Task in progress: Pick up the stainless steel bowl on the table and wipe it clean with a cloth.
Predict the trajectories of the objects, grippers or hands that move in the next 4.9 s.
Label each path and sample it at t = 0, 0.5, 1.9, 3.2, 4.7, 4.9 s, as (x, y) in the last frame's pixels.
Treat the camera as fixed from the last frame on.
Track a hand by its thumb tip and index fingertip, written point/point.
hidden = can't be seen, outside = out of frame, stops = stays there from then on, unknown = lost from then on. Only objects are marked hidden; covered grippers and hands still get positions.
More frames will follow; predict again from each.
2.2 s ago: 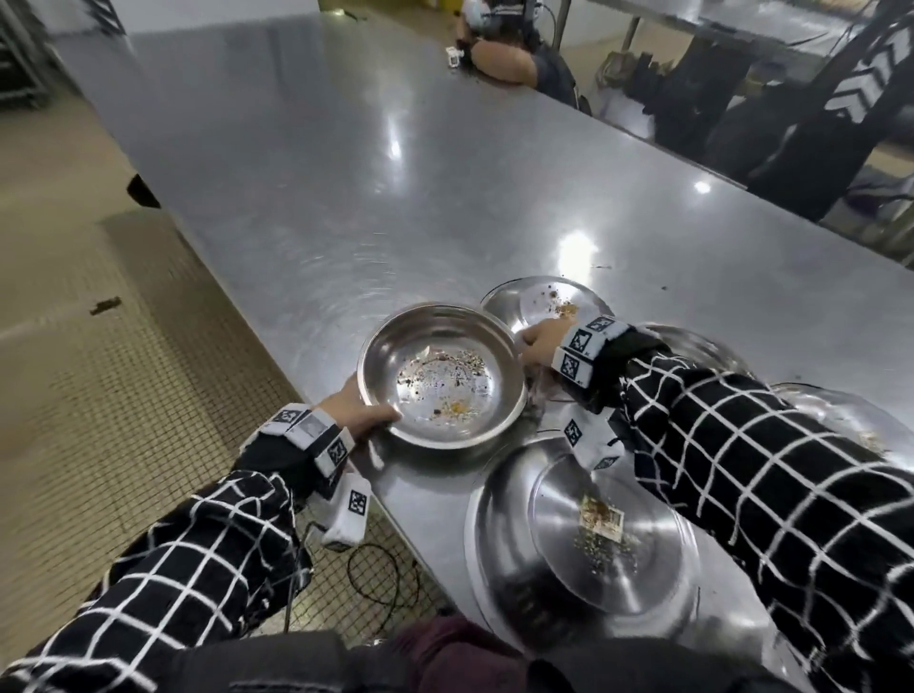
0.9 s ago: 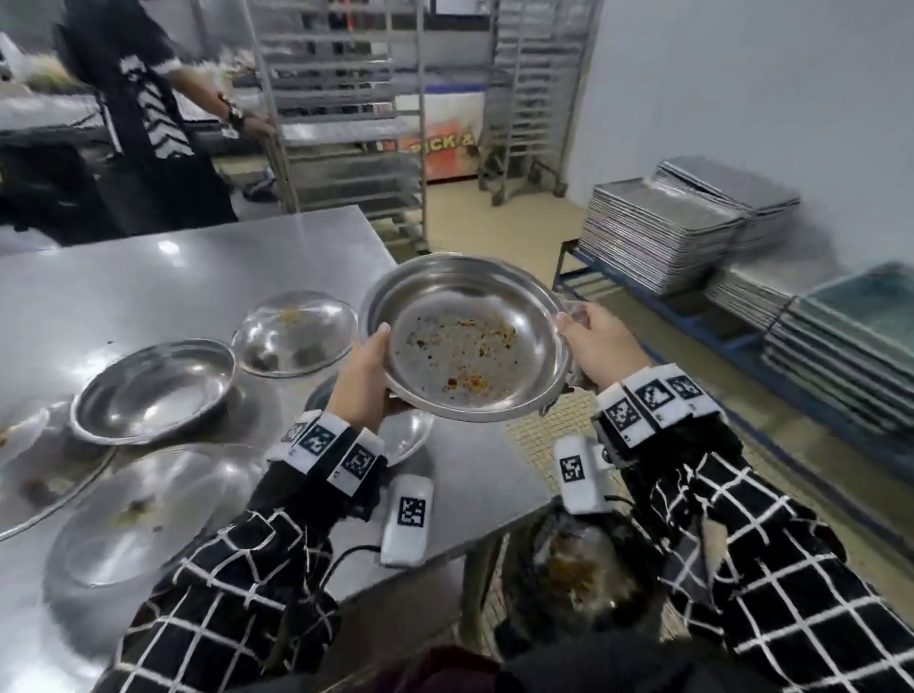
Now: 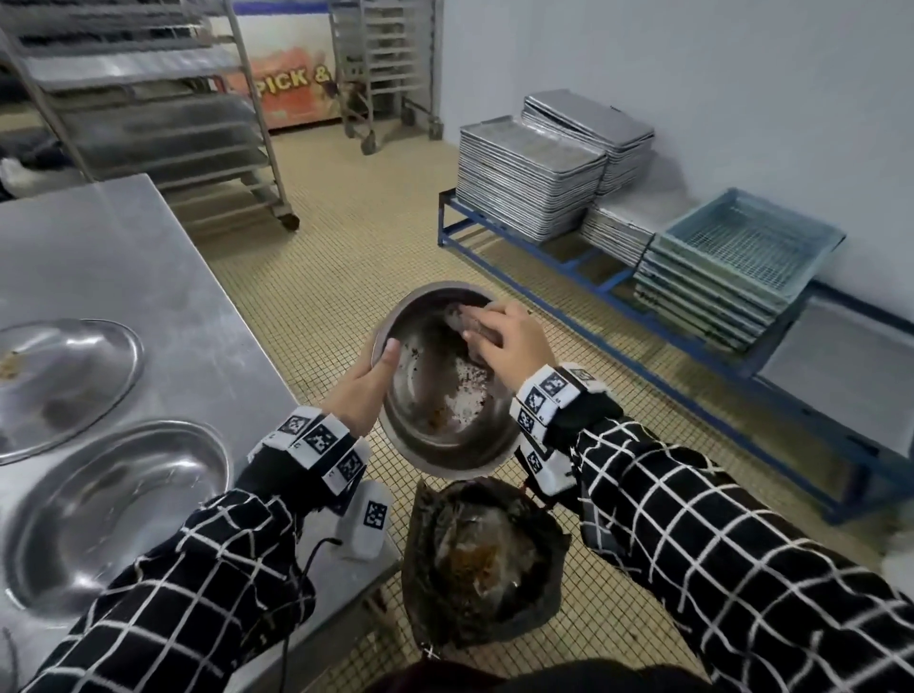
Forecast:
small stainless steel bowl: (447, 379) (464, 342) (503, 294) (480, 280) (487, 343) (488, 328)
grey-pink cloth: (468, 323) (435, 371) (494, 266) (488, 359) (538, 283) (551, 281)
left hand: (396, 334)/(387, 323) (418, 298)/(406, 284) (452, 271)/(448, 246) (435, 262)/(425, 243) (442, 297)/(448, 314) (459, 296)/(426, 272)
right hand: (468, 338)/(467, 311) (465, 372)/(452, 365) (511, 291)/(496, 280) (504, 356)/(486, 355) (531, 296)/(536, 291) (540, 290)/(545, 294)

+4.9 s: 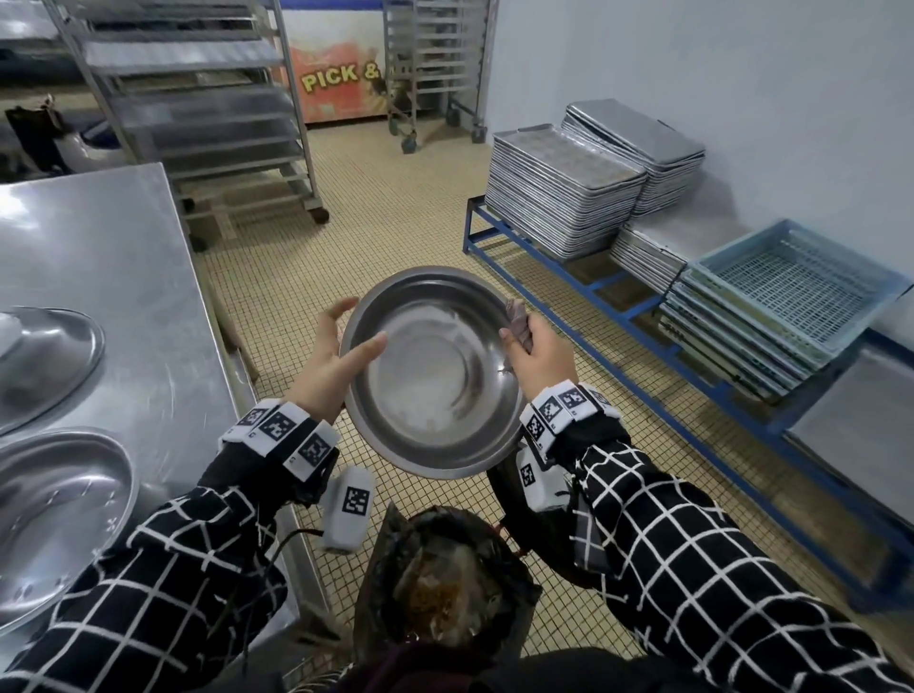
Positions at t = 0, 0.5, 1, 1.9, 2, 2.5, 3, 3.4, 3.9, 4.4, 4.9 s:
small stainless steel bowl: (433, 372) (397, 326) (401, 329) (427, 365) (428, 376) (424, 332) (396, 350) (393, 351) (408, 356) (423, 410) (417, 350)
grey-pink cloth: (518, 323) (503, 357) (402, 397) (510, 320) (520, 322) (534, 343) (480, 387) (441, 396) (492, 333) (506, 337) (528, 363)
left hand: (389, 338)/(363, 305) (343, 343)/(327, 328) (333, 316)/(322, 299) (358, 320)/(368, 308) (355, 322)/(374, 325) (376, 363)/(351, 323) (339, 342)/(330, 320) (322, 320)/(321, 300) (342, 324)/(359, 309) (354, 343)/(379, 372) (365, 375)/(367, 358)
right hand: (504, 332)/(511, 336) (502, 351)/(495, 360) (397, 427)/(391, 393) (490, 347)/(521, 305) (496, 337)/(511, 320) (517, 349)/(516, 340) (458, 397)/(461, 371) (409, 444)/(402, 412) (462, 386)/(460, 345) (497, 342)/(491, 331) (516, 362)/(510, 352)

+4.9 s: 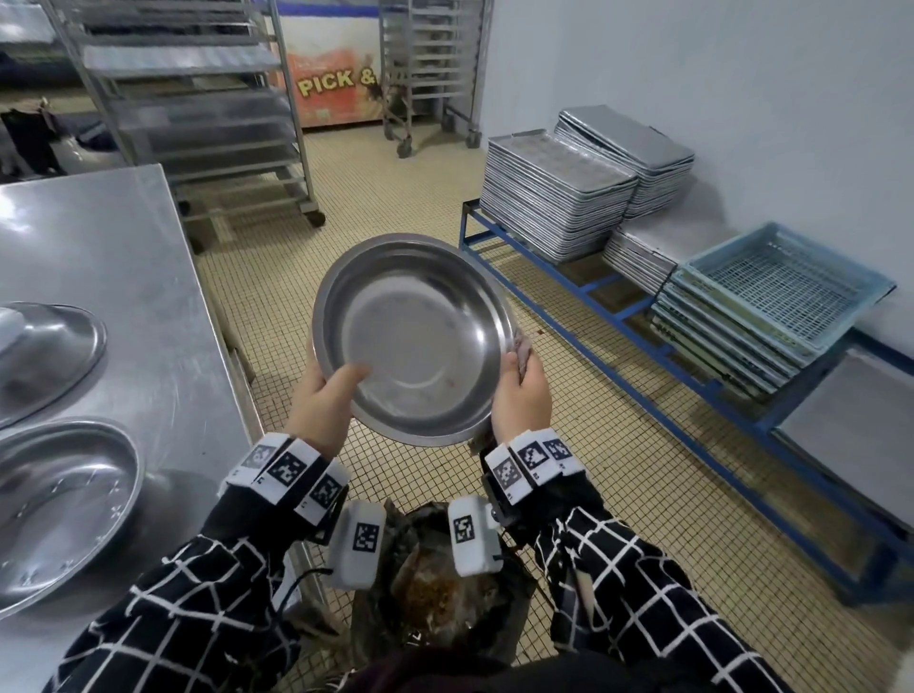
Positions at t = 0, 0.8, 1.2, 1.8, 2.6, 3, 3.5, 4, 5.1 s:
small stainless steel bowl: (414, 339) (378, 361) (385, 384) (405, 415) (419, 394) (438, 389) (425, 321) (425, 340) (434, 360)
grey-pink cloth: (521, 353) (410, 396) (452, 359) (471, 343) (507, 377) (529, 345) (531, 328) (540, 347) (545, 332)
left hand: (365, 361)/(367, 345) (313, 327)/(325, 306) (319, 340)/(343, 335) (333, 356)/(359, 366) (343, 352)/(367, 348) (377, 349)/(389, 359) (355, 334)/(354, 328) (342, 329)/(363, 327) (360, 348)/(374, 335)
right hand: (510, 352)/(504, 342) (387, 452)/(377, 417) (433, 410)/(430, 378) (466, 347)/(461, 321) (492, 370)/(496, 376) (514, 342)/(515, 346) (521, 317)/(524, 317) (526, 338)/(528, 339) (533, 330)/(529, 322)

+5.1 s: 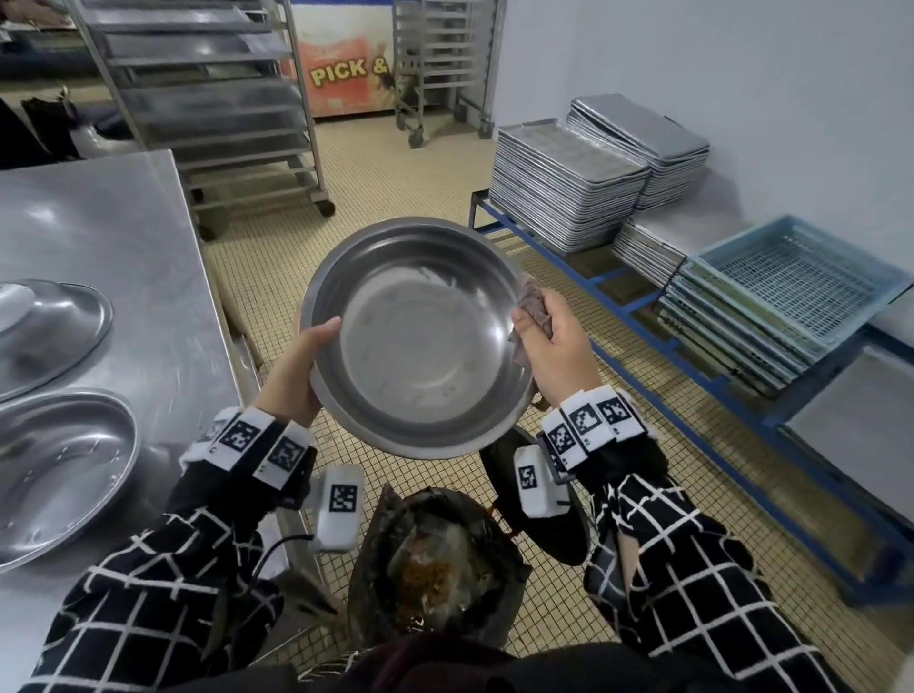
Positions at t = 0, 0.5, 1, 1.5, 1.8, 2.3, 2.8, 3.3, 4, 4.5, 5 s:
small stainless steel bowl: (420, 337) (434, 294) (417, 340) (387, 289) (396, 323) (402, 325) (401, 320) (434, 378) (411, 325) (411, 332) (392, 331)
grey-pink cloth: (531, 312) (532, 321) (523, 288) (478, 379) (475, 342) (441, 341) (471, 328) (506, 313) (470, 285) (447, 282) (467, 383)
left hand: (344, 321)/(362, 311) (381, 331)/(391, 347) (334, 300)/(360, 325) (323, 298)/(294, 264) (345, 308)/(335, 271) (348, 294)/(337, 264) (353, 311)/(326, 277) (384, 318)/(388, 344) (343, 288)/(367, 293) (341, 293)/(365, 304) (325, 298)/(345, 311)
right hand: (519, 309)/(516, 302) (521, 317)/(528, 309) (515, 293)/(512, 291) (488, 354)/(478, 364) (473, 323)/(479, 309) (445, 352)/(430, 334) (429, 378)/(425, 368) (519, 304)/(511, 305) (455, 325)/(467, 283) (417, 324)/(432, 272) (470, 371)/(471, 357)

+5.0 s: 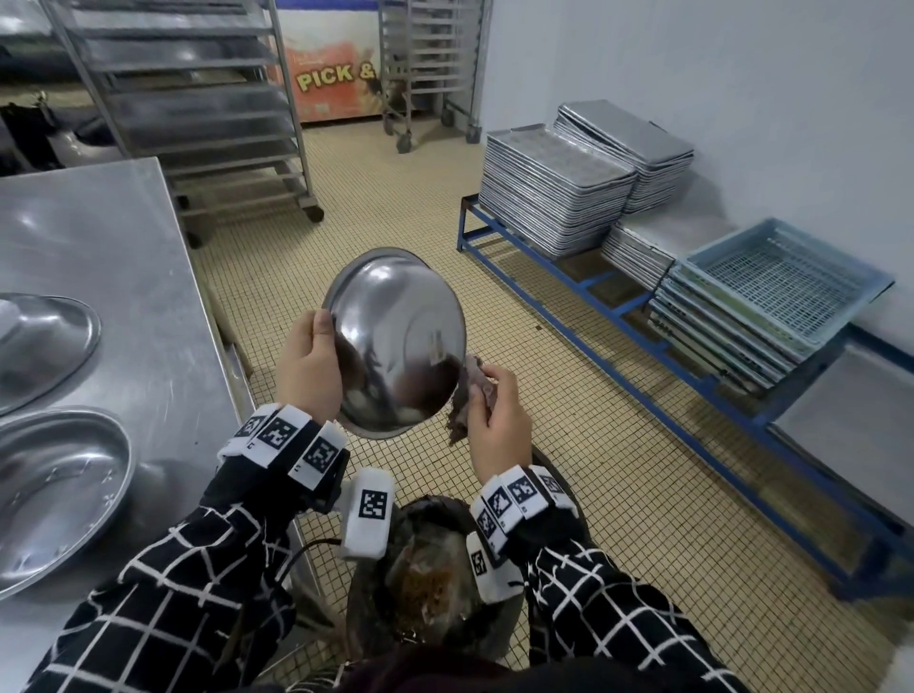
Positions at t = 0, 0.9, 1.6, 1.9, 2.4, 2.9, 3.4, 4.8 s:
small stainless steel bowl: (394, 343) (398, 402) (423, 436) (421, 437) (418, 405) (422, 395) (429, 401) (410, 398)
grey-pink cloth: (470, 393) (422, 334) (479, 367) (452, 348) (449, 335) (460, 328) hidden (439, 329)
left hand: (327, 311)/(347, 323) (374, 327)/(376, 367) (378, 374)/(391, 377) (395, 368)/(391, 399) (386, 336)/(387, 377) (397, 339)/(395, 381) (353, 363)/(364, 370) (385, 331)/(397, 361)
right hand: (472, 381)/(473, 367) (404, 370)/(409, 334) (473, 367)/(463, 368) (462, 354)/(453, 346) (456, 364)/(458, 339) (452, 357)/(461, 324) (517, 352)/(498, 367) (430, 356)/(437, 321)

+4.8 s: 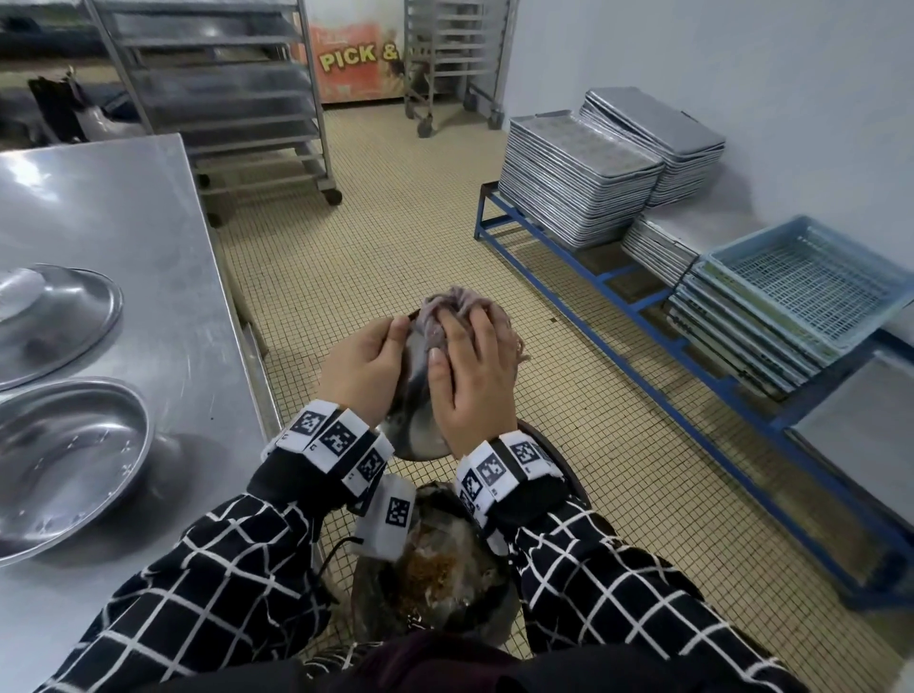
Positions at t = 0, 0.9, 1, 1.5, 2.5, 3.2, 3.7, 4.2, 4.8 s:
small stainless steel bowl: (424, 383) (446, 391) (439, 392) (423, 357) (443, 378) (427, 374) (437, 366) (451, 368) (450, 403)
grey-pink cloth: (457, 314) (482, 317) (483, 305) (494, 319) hidden (465, 302) (482, 297) (478, 304) (474, 314)
left hand: (402, 314)/(413, 345) (414, 339)/(412, 365) (402, 333)/(401, 363) (362, 302)/(376, 339) (374, 340)/(376, 323) (389, 310)/(399, 347) (404, 315)/(412, 350) (366, 322)/(379, 329) (418, 324)/(431, 353)
right hand: (447, 341)/(455, 307) (484, 318)/(478, 315) (490, 309)/(486, 306) (497, 320)/(498, 303) (530, 315)/(511, 326) (463, 329)/(472, 299) (462, 330)/(473, 289) (548, 339)/(523, 348) (478, 339)/(478, 320)

